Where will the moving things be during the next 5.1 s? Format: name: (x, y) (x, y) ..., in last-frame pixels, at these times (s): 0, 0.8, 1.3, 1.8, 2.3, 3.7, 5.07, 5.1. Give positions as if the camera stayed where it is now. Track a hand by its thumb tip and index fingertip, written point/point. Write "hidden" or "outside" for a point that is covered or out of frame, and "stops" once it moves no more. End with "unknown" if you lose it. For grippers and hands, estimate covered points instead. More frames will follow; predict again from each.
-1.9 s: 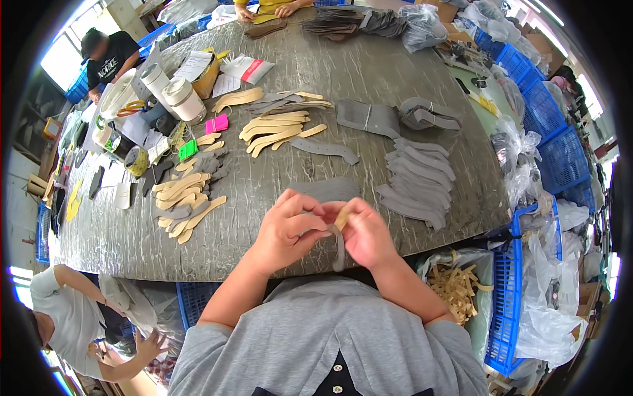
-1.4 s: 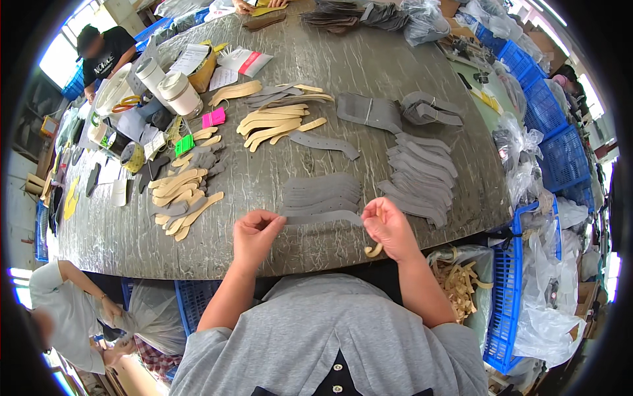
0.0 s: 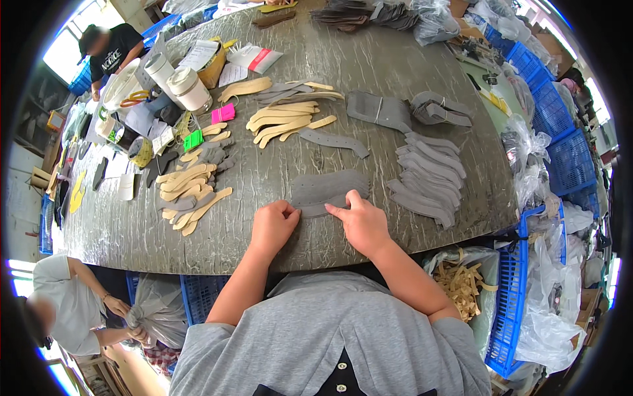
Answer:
grey perforated curved fabric piece: (335, 141) (335, 141) (335, 141) (335, 141) (348, 150) (313, 203) hidden hidden
bunch of tan-backed grey strips: (282, 118) (282, 118) (282, 118) (282, 118) (282, 118) (282, 118) (292, 170) (295, 174)
left hand: (296, 213)/(290, 214) (354, 212)/(345, 188) (344, 211)/(338, 179) (332, 188)/(331, 176) (332, 154)/(332, 146) (289, 156)/(282, 135) (290, 166)/(291, 165) (294, 167)/(294, 166)
right hand: (343, 219)/(329, 208) (420, 204)/(421, 198) (472, 258)/(480, 251) unknown

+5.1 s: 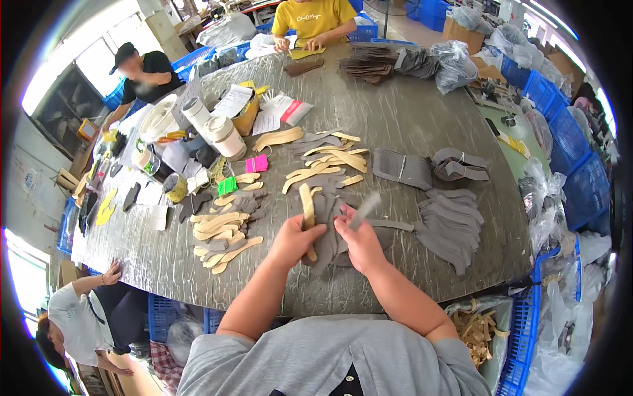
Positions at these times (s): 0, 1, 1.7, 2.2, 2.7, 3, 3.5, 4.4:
bunch of tan-backed grey strips: (322, 228) (382, 258) (395, 281) (391, 283) (396, 287) (401, 283) (397, 271) (409, 280)
tan-backed curved strip: hidden hidden hidden (413, 257) (425, 276) (422, 270) (418, 260) (418, 260)
left hand: (322, 223)/(321, 221) (367, 236)/(375, 215) (388, 289)/(392, 278) (372, 267)/(369, 265) (387, 281)/(390, 276) (386, 309)/(397, 287) (376, 310)/(385, 296) (394, 281)/(403, 272)
right hand: (340, 221)/(339, 211) (377, 244)/(364, 245) (406, 290)/(409, 282) (411, 288)/(416, 276) (407, 292)/(412, 283) (405, 288)/(411, 275) (413, 279)/(417, 270) (417, 285)/(423, 269)

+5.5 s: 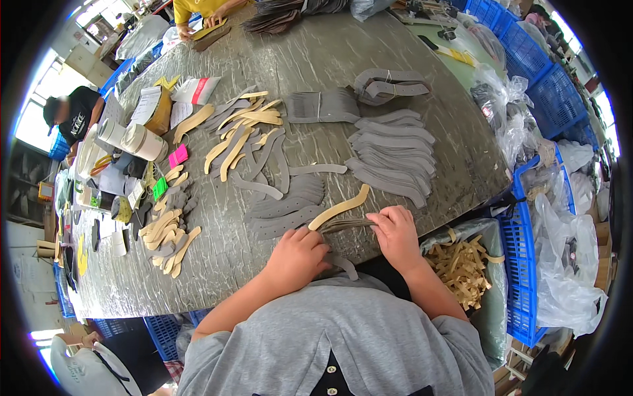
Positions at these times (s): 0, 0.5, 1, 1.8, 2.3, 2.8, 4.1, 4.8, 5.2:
bunch of tan-backed grey strips: (346, 225) (355, 231) (350, 235) (362, 226) (367, 221) (270, 218) (241, 267) (253, 275) (260, 279)
tan-backed curved strip: (340, 208) (340, 208) (359, 223) hidden hidden hidden hidden hidden hidden
left hand: (327, 260)/(327, 248) (346, 239)/(341, 236) (345, 215)/(347, 212) (347, 232)/(354, 212) (346, 228)/(357, 204) (236, 184)/(227, 170) (216, 234)/(249, 199) (284, 282)/(265, 197) (264, 222)/(269, 209)
right hand: (374, 229)/(371, 217) (367, 236)/(362, 223) (372, 236)/(363, 226) (370, 236)/(370, 214) (377, 231)/(375, 214) (294, 248)/(281, 226) (286, 245)/(277, 220) (280, 240)/(279, 240) (288, 226)/(283, 229)

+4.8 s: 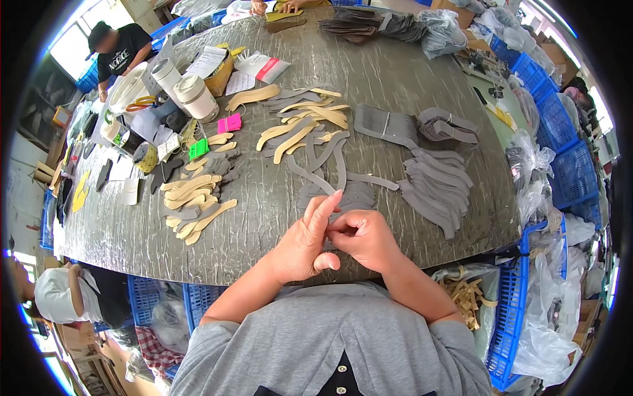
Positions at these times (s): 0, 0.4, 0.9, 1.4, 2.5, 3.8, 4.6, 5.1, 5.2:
grey curved adhesive strip: hidden (326, 247) (355, 225) (346, 237) (338, 237) (346, 236) stops
tan backing paper strip: hidden hidden (407, 219) (394, 247) (385, 238) hidden (366, 288) (365, 280) (364, 282)
left hand: (340, 275)/(337, 190) (322, 214)/(329, 203) (313, 231)/(311, 224) (304, 243)/(300, 242) (307, 241)/(303, 239) (327, 240)/(321, 214) (362, 280)/(365, 240) (338, 237)/(345, 221) (340, 244)/(347, 225)
right hand: (331, 236)/(329, 235) (344, 225)/(339, 225) (429, 203)/(430, 204) (375, 242)/(381, 237) (373, 240)/(376, 238) (432, 224)/(440, 215) (341, 265)/(337, 262) (354, 251)/(357, 250) (352, 250)/(356, 252)

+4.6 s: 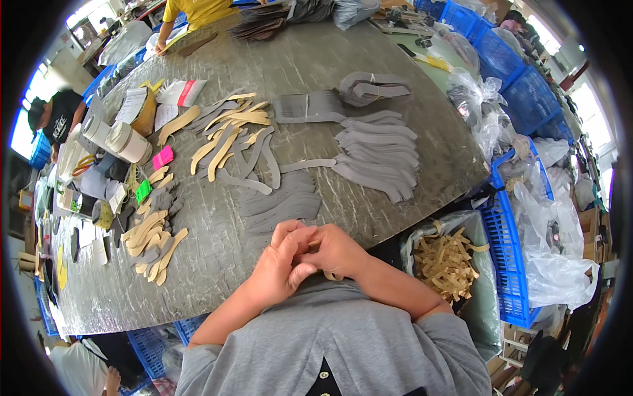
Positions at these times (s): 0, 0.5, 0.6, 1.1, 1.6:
tan backing paper strip: (333, 276) (325, 269) (324, 271) (331, 255) (337, 252)
left hand: (318, 270)/(312, 228) (283, 234)/(283, 215) (284, 240)/(283, 219) (308, 289)/(313, 275) (293, 255)/(300, 244)
right hand: (299, 261)/(294, 259) (303, 243)/(306, 241) (301, 242)/(305, 243) (334, 207)/(333, 221) (313, 247)/(313, 240)

